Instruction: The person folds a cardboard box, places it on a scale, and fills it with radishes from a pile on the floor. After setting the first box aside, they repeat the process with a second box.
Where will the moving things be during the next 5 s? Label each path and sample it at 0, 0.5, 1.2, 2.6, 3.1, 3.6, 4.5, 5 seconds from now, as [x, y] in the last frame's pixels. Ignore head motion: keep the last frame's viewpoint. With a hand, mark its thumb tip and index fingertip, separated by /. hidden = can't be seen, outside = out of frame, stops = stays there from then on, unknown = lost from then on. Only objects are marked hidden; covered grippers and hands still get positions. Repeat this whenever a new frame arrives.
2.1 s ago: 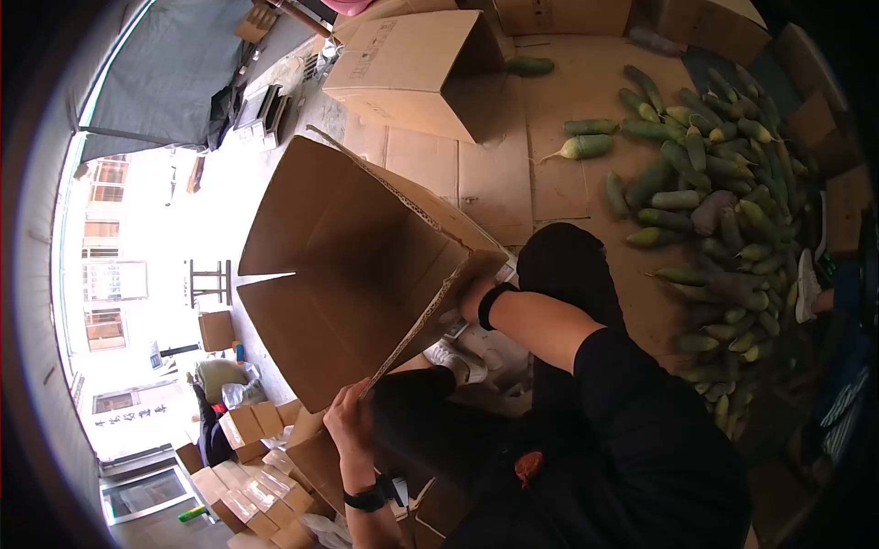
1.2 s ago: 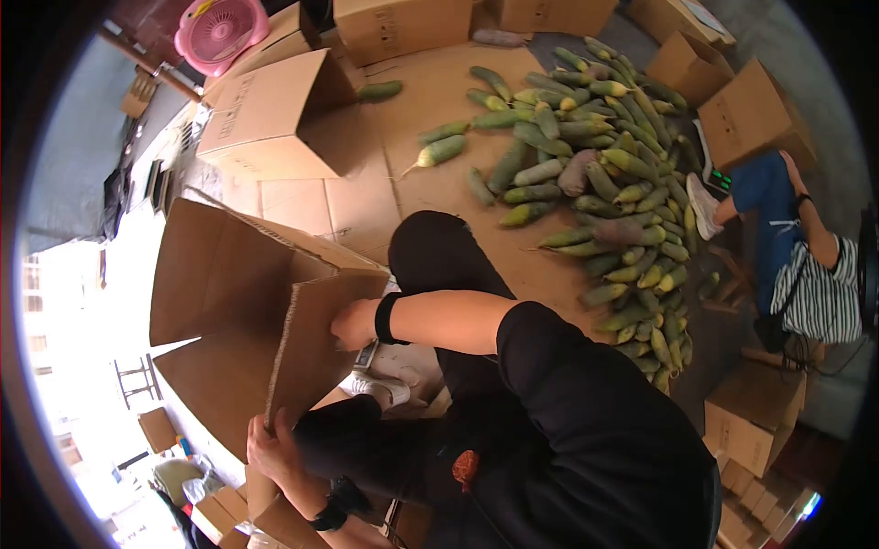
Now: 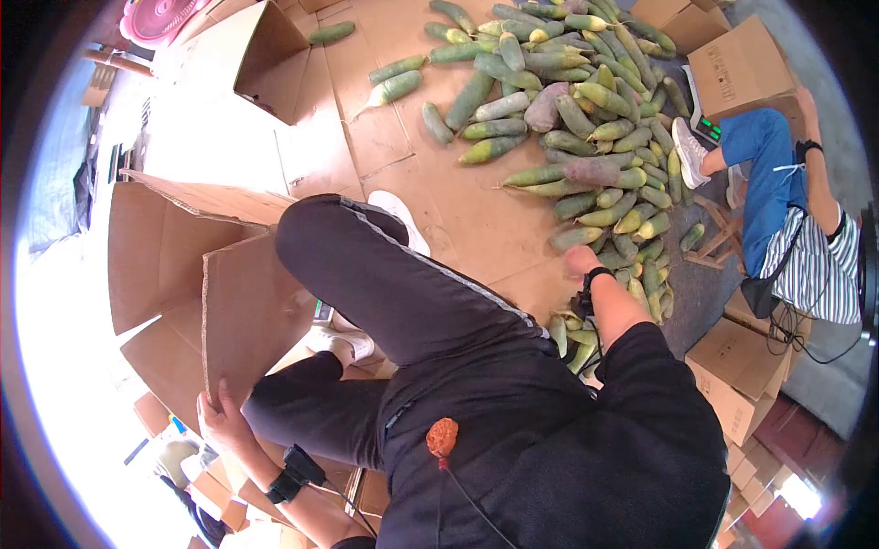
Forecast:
large open cardboard box: [206, 288] [210, 285] [219, 273] [179, 304] [175, 310] [195, 286] [196, 277] [198, 280]
pale green radish: [575, 237] [575, 237] [577, 233] [391, 143] [143, 323] hidden hidden hidden
left hand: [220, 382]/[213, 390] [220, 387]/[213, 393] [222, 387]/[216, 388] [229, 388]/[226, 402] [227, 390]/[221, 401] [212, 406]/[209, 406] [196, 401]/[188, 393] [199, 403]/[191, 396]
right hand: [569, 269]/[567, 268] [555, 248]/[568, 238] [553, 233]/[566, 230] [431, 164]/[418, 152] [161, 285]/[158, 296] [209, 265]/[208, 264] [440, 201]/[430, 197] [226, 261]/[196, 236]

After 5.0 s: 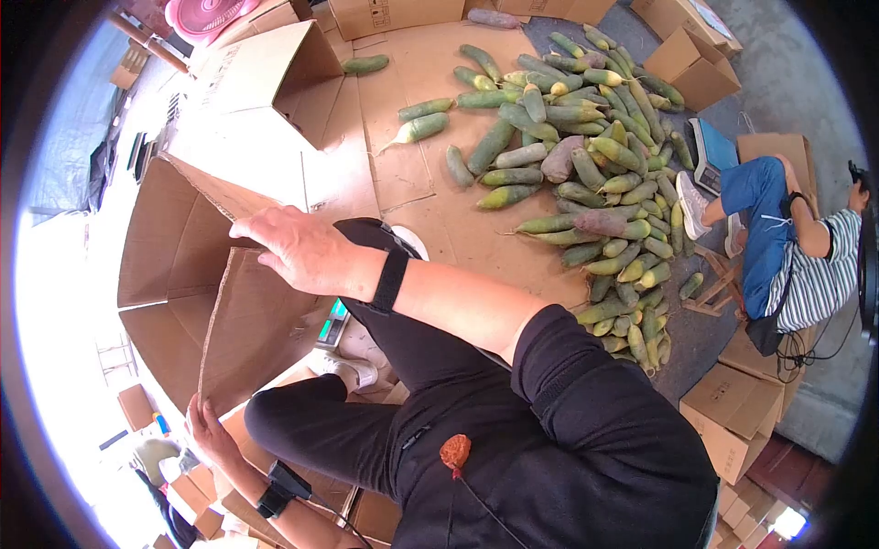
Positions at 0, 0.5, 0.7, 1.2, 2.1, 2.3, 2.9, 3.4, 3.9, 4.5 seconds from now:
large open cardboard box: [220, 281] [227, 271] [224, 272] [226, 276] [227, 270] [227, 269] [194, 289] [189, 300] [202, 283] [220, 288]
split purple radish: [600, 221] [600, 221] [600, 221] [599, 214] [579, 236] [536, 216] [268, 154] [208, 271] hidden hidden
left hand: [204, 403]/[194, 394] [200, 400]/[197, 397] [200, 402]/[198, 400] [200, 411]/[201, 411] [199, 409]/[201, 412] stops
right hand: [266, 264]/[241, 234] [353, 206]/[340, 178] [469, 189]/[459, 172] [581, 226]/[573, 202] [576, 226]/[583, 213] [549, 209]/[556, 203] [298, 127]/[295, 87] [210, 272]/[193, 267] [222, 269]/[219, 267] [500, 202]/[500, 201]

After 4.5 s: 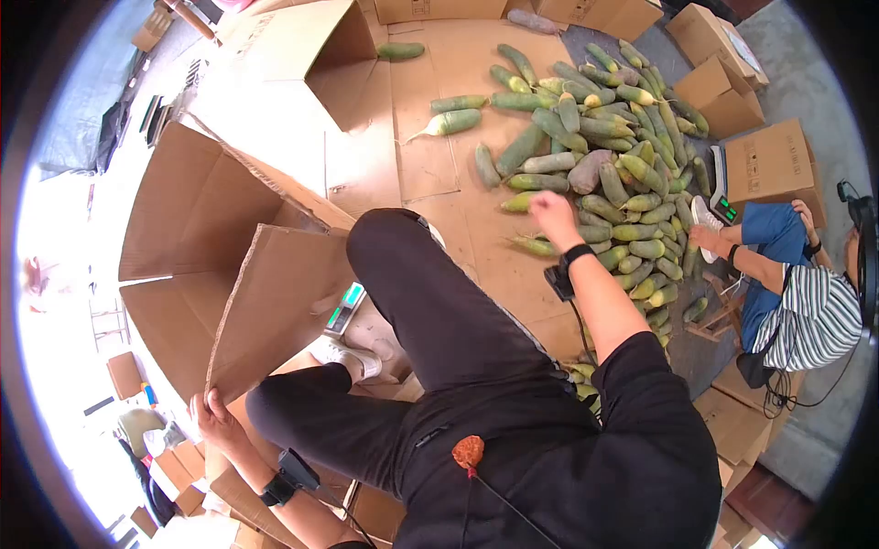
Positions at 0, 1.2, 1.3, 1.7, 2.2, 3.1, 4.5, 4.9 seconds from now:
large open cardboard box: [233, 261] [225, 239] [223, 234] [214, 247] [207, 267] [214, 244] [249, 242] [244, 250]
green radish with thin root: [536, 247] [536, 247] [546, 241] [559, 258] [435, 130] hidden hidden hidden
right hand: [532, 203]/[531, 202] [506, 246]/[505, 247] [511, 251]/[513, 251] [556, 250]/[550, 246] [481, 97]/[472, 95] [203, 299]/[197, 280] [515, 246]/[513, 244] [510, 219]/[513, 210]

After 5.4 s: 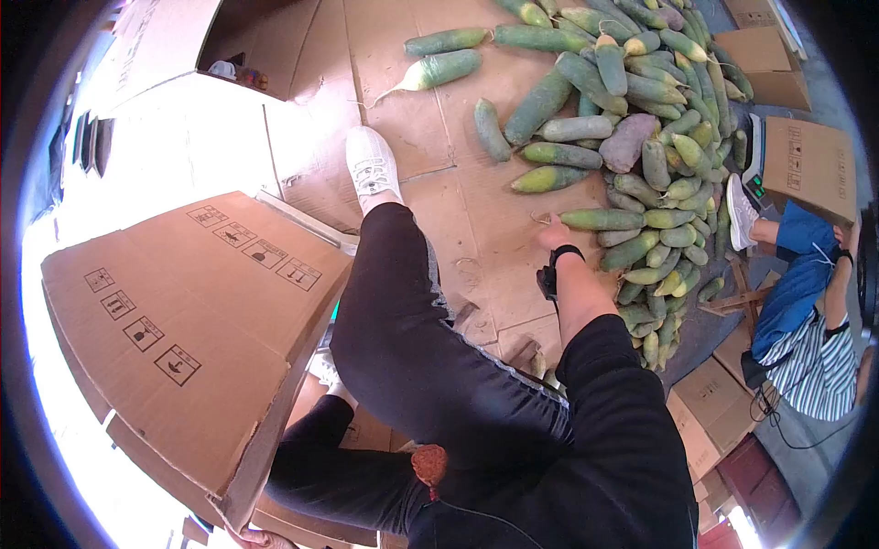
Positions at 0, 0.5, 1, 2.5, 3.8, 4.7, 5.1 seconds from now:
large open cardboard box: [192, 343] [195, 348] [198, 342] [174, 399] [182, 401] [202, 401] [199, 391]
long green radish: [602, 220] [602, 220] [600, 220] [452, 304] hidden hidden hidden
left hand: [236, 518]/[223, 517] [238, 520]/[220, 524] [237, 521]/[221, 524] [238, 523]/[243, 521] [243, 528]/[246, 524] [234, 521]/[240, 516] [234, 523]/[239, 518]
right hand: [535, 234]/[548, 218] [547, 235]/[547, 232] [538, 229]/[549, 235] [528, 348]/[495, 337] [202, 526]/[196, 512] [569, 258]/[562, 250] [569, 296]/[568, 294]

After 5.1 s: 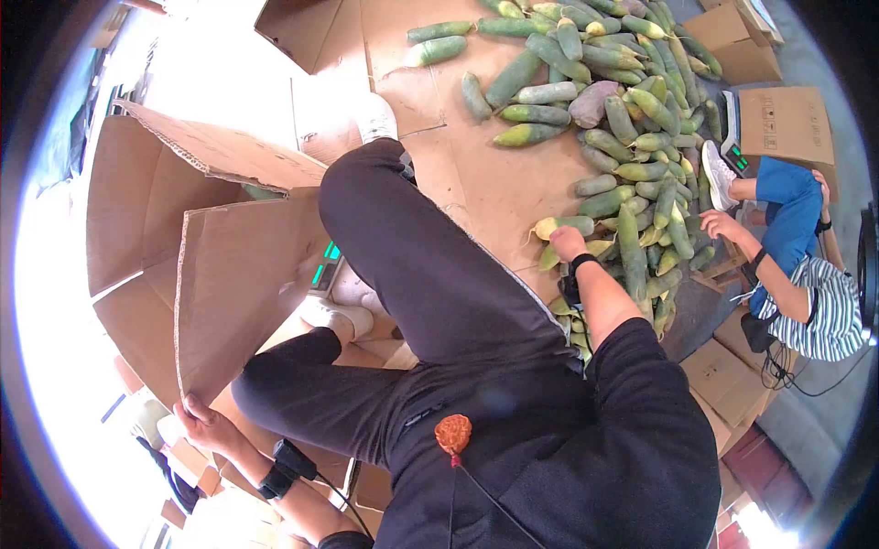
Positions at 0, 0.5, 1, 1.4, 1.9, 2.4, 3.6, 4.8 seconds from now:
large open cardboard box: [199, 247] [203, 256] [204, 247] [201, 239] [194, 236] [195, 246] [165, 274] [155, 270]
green radish with yellow end: [563, 226] [563, 226] [566, 228] [567, 206] [146, 93] [176, 262] hidden hidden
empty open cardboard box: hidden hidden hidden hidden hidden hidden outside [263, 525]
left hand: [184, 395]/[193, 402] [182, 404]/[185, 403] [181, 399]/[190, 407] [191, 392]/[195, 403] [187, 393]/[194, 407] [191, 389]/[194, 409] [309, 538]/[292, 543] outside
right hand: [550, 236]/[550, 236] [513, 255]/[516, 249] [538, 241]/[537, 244] [579, 211]/[579, 204] unknown

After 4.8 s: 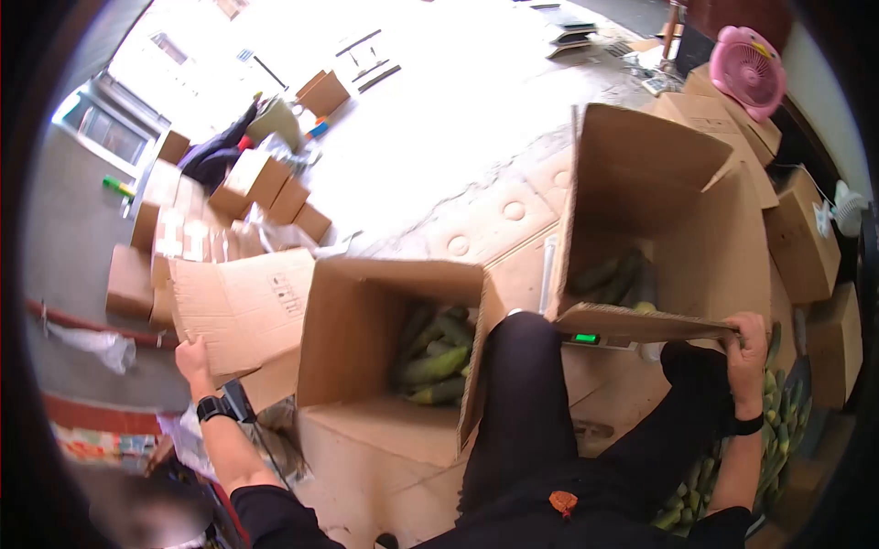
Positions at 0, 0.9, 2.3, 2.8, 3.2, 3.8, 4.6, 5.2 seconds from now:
large open cardboard box: [662, 233] [663, 219] [672, 222] [673, 220] [672, 220] [658, 235] [665, 235] [682, 238]
empty open cardboard box: [247, 318] [498, 101] [614, 74] [600, 70] stops
empty open cardboard box: hidden hidden hidden hidden hidden [359, 255] [421, 376] [398, 362]
left hand: [200, 334]/[195, 342] [434, 72]/[421, 77] [624, 88]/[602, 90] [597, 83]/[581, 55] [576, 107]/[572, 83] [567, 153]/[564, 145] [472, 427]/[444, 392] [400, 374]/[400, 368]
right hand: [730, 328]/[734, 324] [771, 285]/[780, 255] [771, 278]/[771, 266] [772, 276]/[771, 265] [769, 276]/[770, 264] [768, 295]/[770, 272] [770, 290]/[774, 260] [701, 338]/[692, 332]

